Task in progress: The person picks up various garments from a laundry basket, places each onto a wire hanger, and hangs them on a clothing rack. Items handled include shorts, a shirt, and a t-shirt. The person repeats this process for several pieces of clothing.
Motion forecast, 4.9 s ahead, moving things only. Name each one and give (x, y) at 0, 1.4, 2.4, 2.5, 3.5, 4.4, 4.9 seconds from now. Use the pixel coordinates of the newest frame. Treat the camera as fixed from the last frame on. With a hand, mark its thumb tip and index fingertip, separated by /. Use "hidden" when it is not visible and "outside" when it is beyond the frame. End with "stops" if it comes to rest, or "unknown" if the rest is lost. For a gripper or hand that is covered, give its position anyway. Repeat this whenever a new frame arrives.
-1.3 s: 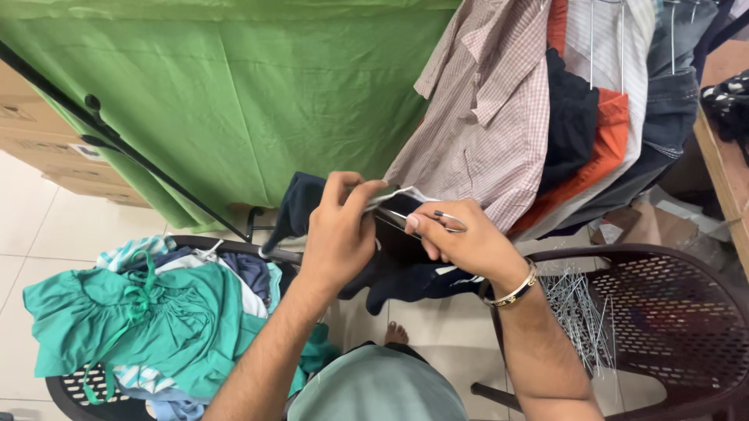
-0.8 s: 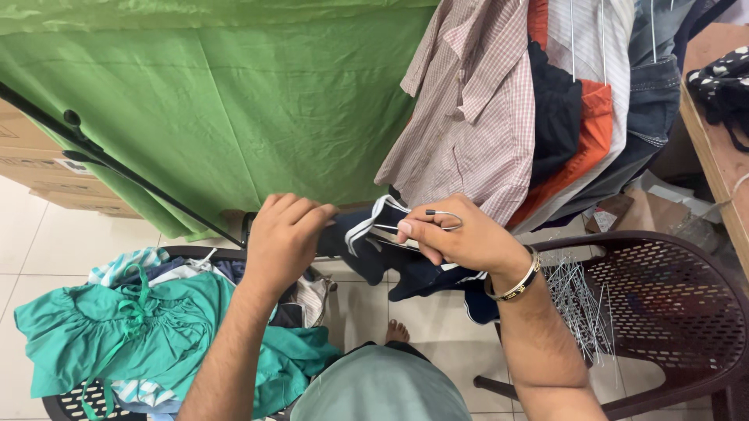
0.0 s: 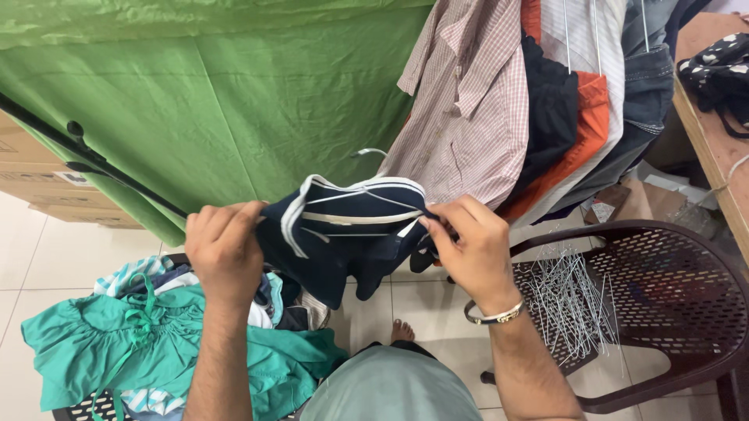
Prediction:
navy polo shirt with white trim: (345, 246) (411, 242) (407, 234) (407, 234) (393, 230) (438, 156) (430, 136)
wire hanger: (360, 199) (398, 169) (418, 178) (418, 178) (411, 187) (444, 44) (449, 28)
left hand: (248, 220)/(262, 206) (401, 191)/(396, 189) (395, 162)/(403, 154) (398, 161)/(403, 152) (393, 173)/(403, 159) (455, 193)/(419, 140) (449, 208)/(416, 162)
right hand: (424, 220)/(430, 206) (430, 225)/(443, 218) (458, 224)/(475, 218) (465, 220)/(476, 215) (436, 241)/(452, 236) (462, 97)/(471, 128) (455, 72)/(467, 96)

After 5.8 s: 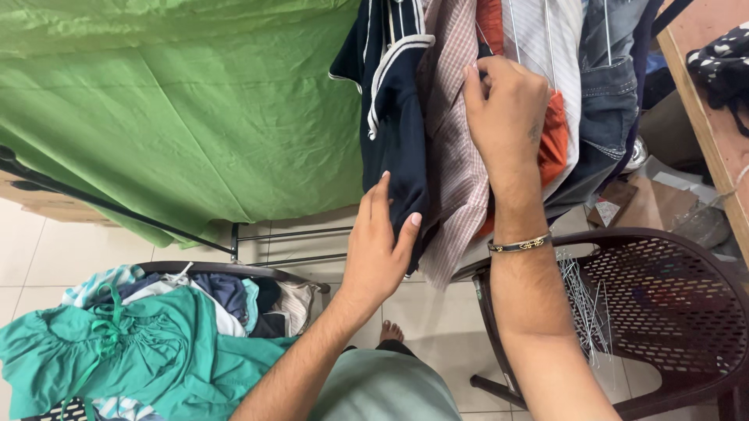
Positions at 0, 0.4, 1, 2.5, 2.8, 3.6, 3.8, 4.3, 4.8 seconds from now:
navy polo shirt with white trim: (394, 134) (397, 160) stops
teal drawstring garment: (135, 351) (135, 351) (135, 351) (98, 356) (170, 356) (551, 318) (579, 292) (568, 253) (558, 254)
left hand: (416, 215)/(383, 172) (379, 249)/(364, 193) (196, 326)/(184, 318) (237, 336)/(226, 296) (310, 345)/(305, 309) (566, 296)/(562, 283) (576, 284)/(573, 277) (574, 259)/(570, 255) (562, 266)/(560, 261)
right hand: (467, 68)/(476, 72) (455, 149)/(466, 142) (240, 308)/(237, 293) (245, 294)/(248, 282) (347, 280)/(340, 264) (600, 320)/(599, 296) (610, 311)/(612, 302) (582, 294)/(585, 293) (576, 288)/(585, 291)

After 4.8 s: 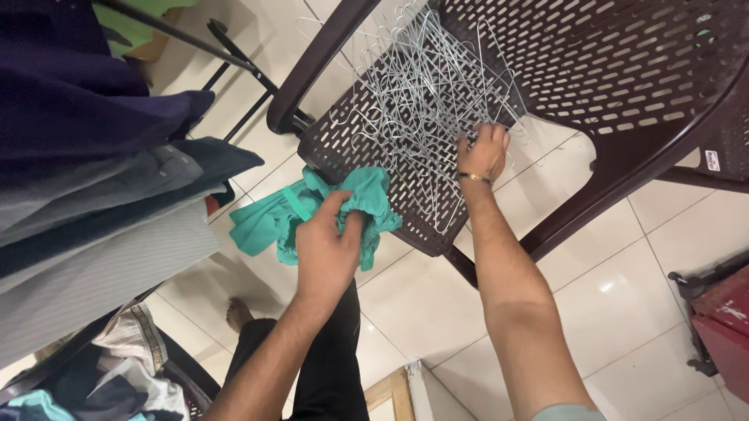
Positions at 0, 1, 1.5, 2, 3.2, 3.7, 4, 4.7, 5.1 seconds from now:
teal drawstring garment: (316, 219) (326, 210) (320, 217) outside outside hidden hidden hidden hidden
wire hanger: (497, 88) (485, 85) (501, 81) (542, 244) hidden hidden hidden outside outside
left hand: (356, 211)/(353, 197) (361, 214)/(359, 200) (356, 225)/(355, 210) (268, 395)/(264, 355) outside unknown
right hand: (458, 138)/(472, 133) (470, 130)/(477, 121) (500, 125)/(499, 121) (442, 301)/(438, 294) unknown

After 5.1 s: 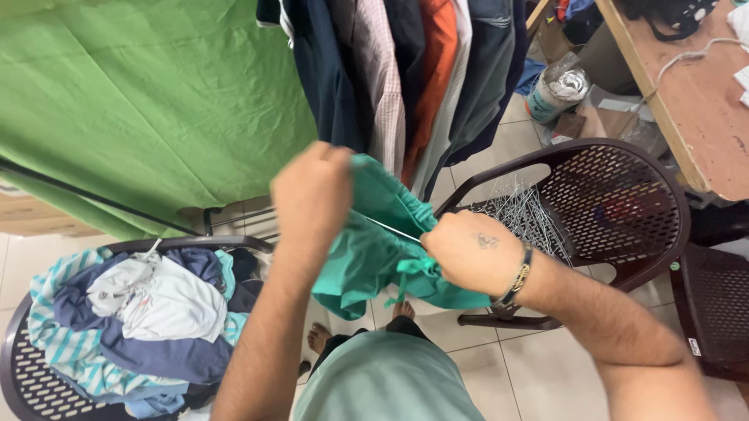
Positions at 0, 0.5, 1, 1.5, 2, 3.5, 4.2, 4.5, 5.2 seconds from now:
teal drawstring garment: (380, 246) (366, 244) (374, 244) (369, 255) (356, 238) (350, 208) (333, 201) (315, 178) (288, 40)
wire hanger: (398, 234) (387, 249) (368, 213) (350, 202) (344, 205) (328, 165) (302, 142) (266, 88) outside
left hand: (344, 168)/(344, 163) (330, 176)/(341, 160) (320, 192)/(333, 165) (318, 211)/(345, 171) (288, 205)/(294, 191) (234, 231)/(236, 209) (211, 169)/(209, 140) (251, 132)/(202, 90) (288, 89)/(260, 47)
right hand: (446, 259)/(441, 255) (427, 261)/(426, 257) (401, 226)/(396, 224) (376, 217)/(376, 215) (364, 210)/(364, 203) (397, 247)/(395, 230) (388, 170)/(393, 158) (350, 142)/(367, 137) outside

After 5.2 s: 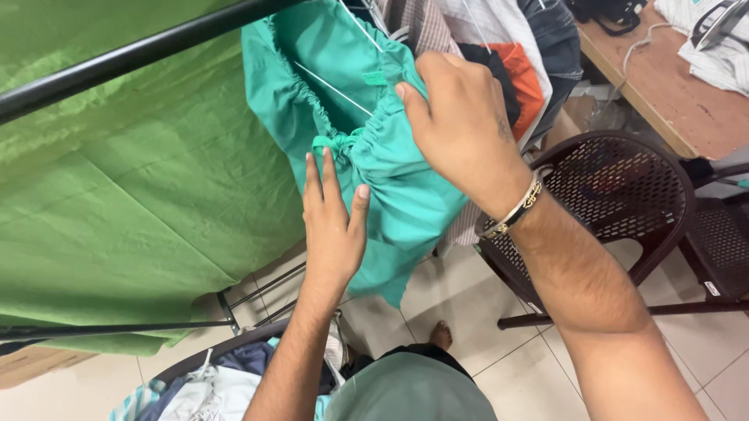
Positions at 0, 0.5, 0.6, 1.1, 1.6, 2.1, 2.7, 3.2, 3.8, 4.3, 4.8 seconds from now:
teal drawstring garment: (363, 146) (350, 146) (350, 149) (335, 209) stops
wire hanger: (351, 53) (349, 64) (348, 62) (324, 69) (324, 69) hidden hidden hidden hidden hidden hidden
white printed t-shirt: (217, 398) (217, 398) (217, 398) (217, 398) (217, 398) (217, 398) (217, 398) (214, 408) (224, 404) (300, 379) (315, 334)
left hand: (364, 188)/(323, 152) (346, 210)/(308, 183) (349, 214)/(312, 186) (382, 210)/(336, 172) (409, 229)/(373, 201) (339, 304)/(323, 292) (276, 414)/(269, 399) (260, 407)/(259, 403) (291, 394)/(278, 385) (278, 338)/(274, 326) (319, 306)/(308, 264)
right hand: (400, 87)/(426, 89) (369, 101)/(391, 101) (357, 106)/(386, 105) (404, 113)/(417, 113) (422, 131)/(435, 106) (327, 306)/(322, 297) (300, 401)/(299, 391) (322, 366)/(322, 364) (286, 349)/(284, 337) (349, 339)/(316, 300) (387, 413)/(358, 400)

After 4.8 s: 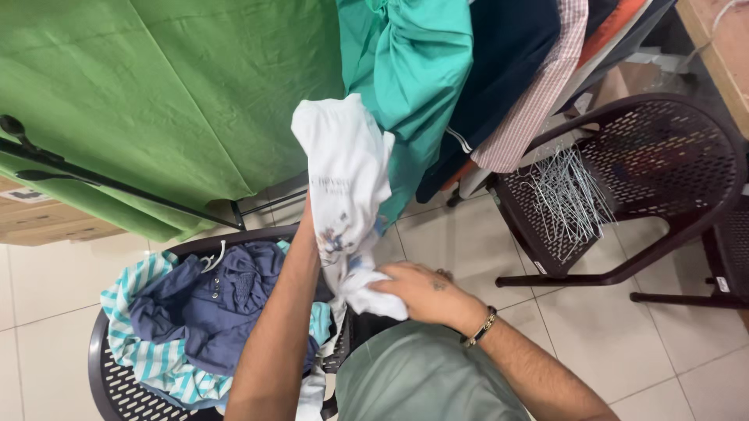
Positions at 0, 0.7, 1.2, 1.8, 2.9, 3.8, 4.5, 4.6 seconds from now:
white printed t-shirt: (348, 199) (578, 152) (657, 93) (518, 108) (663, 118) (665, 138) (624, 134) (621, 130)
left hand: (354, 176)/(346, 138) (481, 194)/(476, 172) (434, 126)/(419, 109) (448, 80)/(431, 78) (581, 200)/(582, 171) (520, 170)/(513, 160) (518, 140)/(542, 95) (531, 140)/(554, 90)
right hand: (395, 303)/(369, 285) (579, 153)/(577, 132) (743, 125)/(731, 106) (506, 202)/(504, 187) (605, 115)/(620, 105) (657, 133)/(670, 125) (586, 192)/(592, 183) (563, 200)/(568, 191)

